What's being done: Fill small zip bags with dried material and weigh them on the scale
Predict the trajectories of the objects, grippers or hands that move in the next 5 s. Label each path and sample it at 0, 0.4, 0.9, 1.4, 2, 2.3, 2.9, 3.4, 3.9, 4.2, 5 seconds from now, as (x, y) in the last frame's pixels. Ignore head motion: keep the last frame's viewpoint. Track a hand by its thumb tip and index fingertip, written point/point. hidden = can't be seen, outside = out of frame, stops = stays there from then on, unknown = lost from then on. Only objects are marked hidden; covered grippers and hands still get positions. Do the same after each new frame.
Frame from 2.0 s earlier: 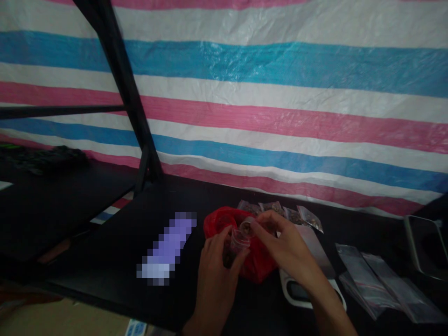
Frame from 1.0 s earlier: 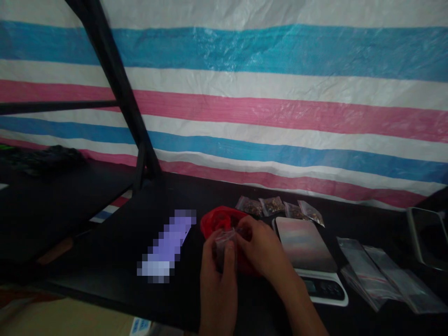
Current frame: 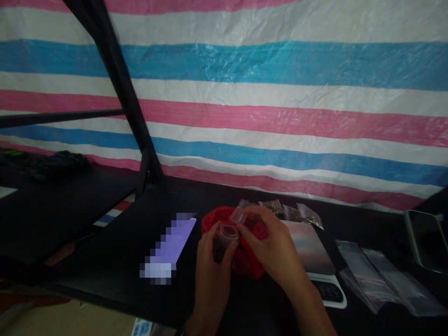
small clear zip bag of dried material: (225, 240) (214, 238) (218, 239) (225, 242) (208, 235) (211, 234) (231, 235) (234, 235) (298, 246) (301, 246) (303, 246)
small clear plastic scoop cup: (239, 215) (241, 220) (243, 227) (234, 221) (234, 229) (234, 232) (243, 211) (241, 223) (238, 234) stops
left hand: (231, 240)/(219, 225) (220, 232)/(212, 226) (226, 235)/(214, 224) (232, 239)/(222, 224) (215, 228)/(207, 222) (219, 229)/(208, 221) (235, 235)/(224, 222) (242, 238)/(228, 222) (275, 264)/(276, 250) (276, 267)/(286, 262) (279, 303)/(300, 321)
right hand: (241, 224)/(240, 214) (232, 231)/(232, 232) (248, 220)/(247, 225) (238, 229)/(234, 220) (234, 232)/(233, 233) (238, 226)/(237, 230) (248, 222)/(248, 212) (250, 231)/(247, 230) (315, 233)/(311, 239) (321, 229)/(315, 230) (325, 226)/(316, 229)

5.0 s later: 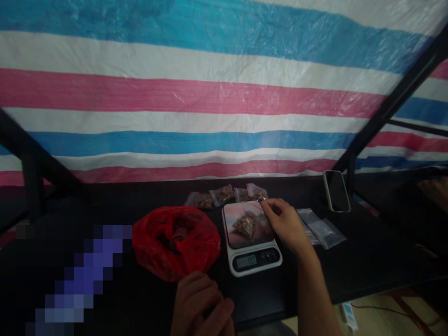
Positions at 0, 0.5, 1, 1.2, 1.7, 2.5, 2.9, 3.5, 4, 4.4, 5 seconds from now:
small clear zip bag of dried material: (246, 225) (242, 228) (185, 237) (174, 244) (164, 244) (168, 233) (189, 242) (193, 242) (190, 241) (191, 240) (186, 246)
left hand: (213, 294)/(226, 306) (206, 277)/(220, 280) (182, 231)/(191, 225) (180, 232)/(188, 226) (180, 232)/(190, 228) (182, 239)/(189, 223) (193, 232)/(201, 228) (194, 227)/(201, 226) (195, 227)/(204, 228) (201, 230)/(208, 232) (199, 230)/(208, 231)
right hand: (263, 202)/(259, 206) (257, 206)/(256, 210) (194, 207)/(192, 205) (183, 211)/(182, 211) (182, 214)/(182, 214) (203, 218)/(206, 214) (210, 226)/(209, 211) (207, 224)/(210, 209) (204, 224)/(207, 208) (205, 228)/(210, 213) (201, 229)/(206, 212)

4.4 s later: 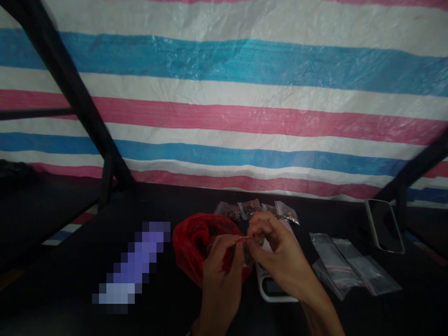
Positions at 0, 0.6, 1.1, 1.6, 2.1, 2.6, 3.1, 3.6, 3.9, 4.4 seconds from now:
small clear zip bag of dried material: (244, 251) (241, 255) (257, 261) (280, 242) stops
left hand: (240, 241)/(245, 245) (238, 241)/(245, 244) (248, 250)/(257, 256) (231, 247)/(239, 237) (217, 255)/(232, 252) (216, 257)/(231, 256) (216, 258)/(230, 258) (215, 258)/(229, 258) (213, 258)/(227, 259) (215, 261)/(230, 262)
right hand: (246, 240)/(251, 227) (243, 241)/(247, 225) (259, 248)/(258, 231) (290, 224)/(291, 219) (330, 221)/(325, 219) (326, 222)/(321, 219) (323, 221)/(317, 219) (318, 225)/(313, 220) (302, 229)/(299, 231) (300, 233)/(297, 228)

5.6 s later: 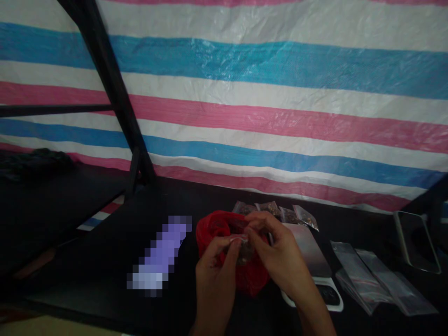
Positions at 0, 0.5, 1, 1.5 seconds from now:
small clear zip bag of dried material: (244, 249) (222, 267) (189, 294) (196, 278)
right hand: (247, 228)/(244, 221) (198, 222)/(181, 237) (212, 214)/(203, 234) (206, 234)/(198, 251)

